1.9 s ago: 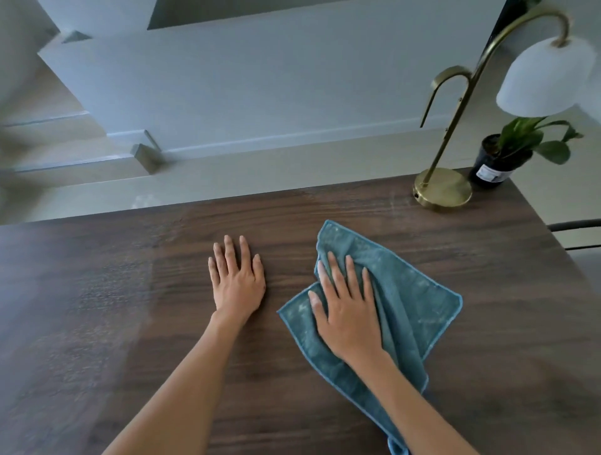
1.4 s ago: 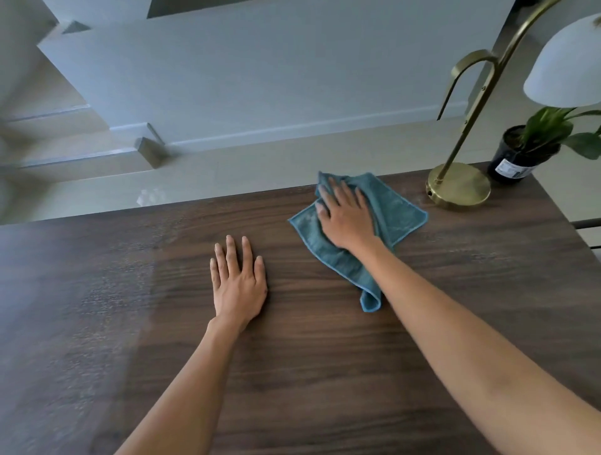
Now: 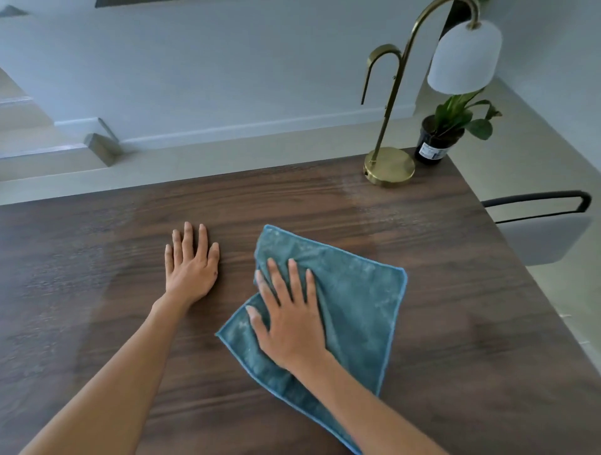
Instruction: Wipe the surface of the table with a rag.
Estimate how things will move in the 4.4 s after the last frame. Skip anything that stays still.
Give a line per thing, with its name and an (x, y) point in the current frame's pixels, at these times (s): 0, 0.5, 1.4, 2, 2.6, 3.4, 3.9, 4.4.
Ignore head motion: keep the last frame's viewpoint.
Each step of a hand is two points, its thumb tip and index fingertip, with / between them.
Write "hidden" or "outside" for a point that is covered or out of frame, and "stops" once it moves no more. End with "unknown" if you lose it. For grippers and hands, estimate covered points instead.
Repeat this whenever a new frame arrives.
teal cleaning rag: (324, 319) (383, 258) (388, 254) (328, 289) (455, 312) (436, 312) (467, 340) (466, 338)
left hand: (213, 252)/(201, 229) (212, 253)/(200, 230) (212, 268)/(197, 246) (219, 297)/(200, 271) (229, 331)/(207, 304) (314, 392)/(280, 354) (365, 448)/(326, 383) (406, 390)/(357, 338)
right hand: (252, 310)/(262, 272) (348, 237)/(353, 213) (352, 239)/(361, 212) (270, 298)/(277, 262) (412, 312)/(427, 278) (426, 327)/(431, 285) (458, 386)/(466, 335) (473, 374)/(458, 321)

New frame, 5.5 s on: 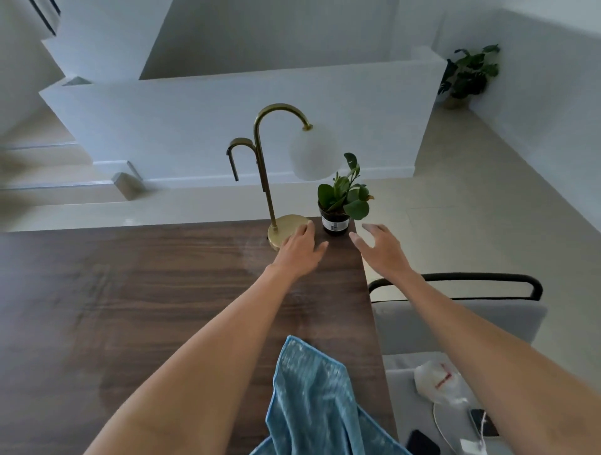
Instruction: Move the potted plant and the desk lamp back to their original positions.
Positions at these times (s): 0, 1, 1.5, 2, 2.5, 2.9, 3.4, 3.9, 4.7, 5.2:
small plant in black pot: (338, 206) (354, 226) (302, 260) (183, 315) (150, 347) (161, 336) (171, 335) stops
left hand: (327, 241)/(310, 221) (346, 241)/(330, 224) (296, 284)/(275, 262) (178, 344)/(154, 323) (151, 369)/(130, 357) (144, 378)/(131, 350) (83, 272)/(71, 240) (206, 164)/(185, 135) (263, 146)/(256, 156) (264, 142)/(257, 157)
right hand: (353, 234)/(363, 228) (343, 247)/(353, 227) (295, 294)/(303, 259) (188, 346)/(191, 326) (135, 394)/(154, 348) (179, 356)/(184, 317) (239, 274)/(256, 233) (280, 246)/(297, 213) (264, 250)/(287, 220) (264, 249)/(286, 211)

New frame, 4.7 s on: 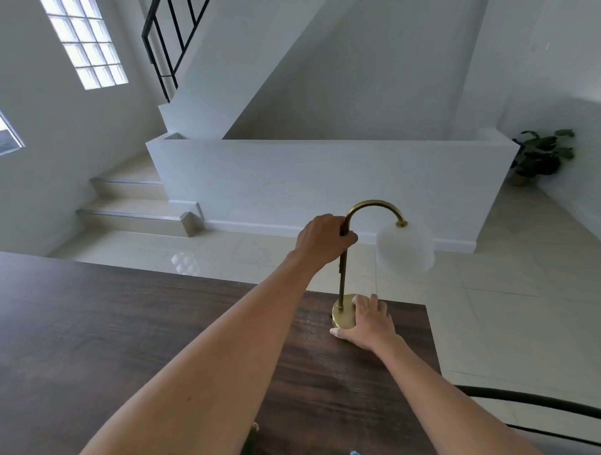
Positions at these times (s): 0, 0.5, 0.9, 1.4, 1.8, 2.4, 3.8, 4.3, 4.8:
brass desk lamp with white shade: (344, 261) (344, 264) (333, 270) (269, 227) (98, 190) (43, 275) (89, 347) (73, 357) (73, 357)
left hand: (350, 232)/(341, 240) (353, 229)/(341, 241) (338, 235)/(323, 247) (253, 171)/(211, 184) outside outside (54, 326)/(43, 334) outside outside
right hand: (328, 330)/(353, 300) (329, 330)/(355, 290) (324, 349)/(362, 304) (259, 334)/(321, 276) (131, 327)/(218, 260) (59, 371)/(140, 311) (83, 433)/(150, 377) (59, 439)/(115, 379) outside

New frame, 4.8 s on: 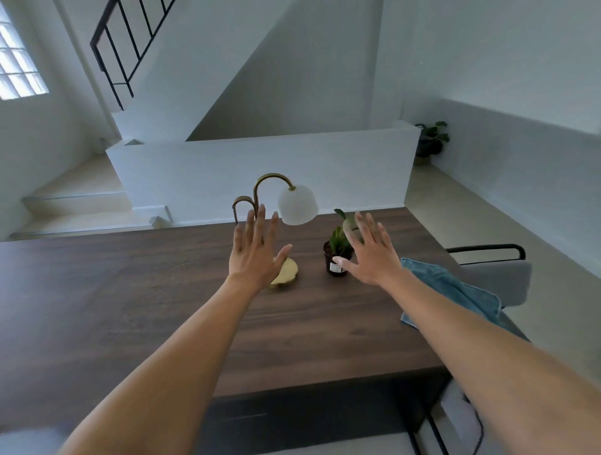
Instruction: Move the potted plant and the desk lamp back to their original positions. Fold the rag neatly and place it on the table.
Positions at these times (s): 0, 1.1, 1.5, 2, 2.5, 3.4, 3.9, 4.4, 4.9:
teal cleaning rag: (455, 293) (455, 293) (462, 309) (476, 260) (483, 210) (490, 322) (474, 317) (452, 312) (443, 318)
left hand: (289, 243)/(272, 210) (422, 260)/(416, 252) (423, 269)/(420, 262) (417, 229)/(415, 225) (418, 217)/(410, 209) (424, 358)/(422, 361) (406, 306)/(402, 310) (391, 297)/(377, 305) (405, 337)/(400, 350)
right hand: (336, 255)/(347, 220) (482, 287)/(488, 281) (494, 289)/(499, 295) (497, 212)/(497, 217) (507, 199)/(504, 202) (538, 337)/(533, 343) (501, 295)/(495, 299) (466, 283)/(466, 280) (391, 309)/(384, 299)

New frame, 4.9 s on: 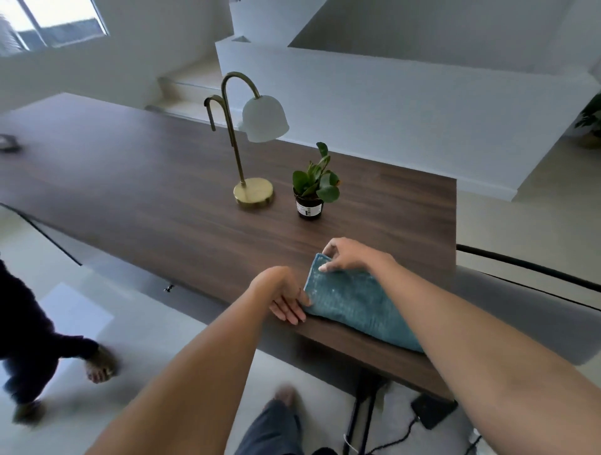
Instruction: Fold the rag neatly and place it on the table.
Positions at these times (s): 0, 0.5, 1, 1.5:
teal cleaning rag: (359, 305) (372, 304) (399, 318) (401, 312)
left hand: (311, 301)/(302, 310) (309, 277)/(304, 264) (407, 313)/(402, 294) (431, 362)/(433, 356)
right hand: (319, 270)/(323, 259) (336, 249)/(331, 244) (424, 281)/(420, 274) (454, 306)/(440, 311)

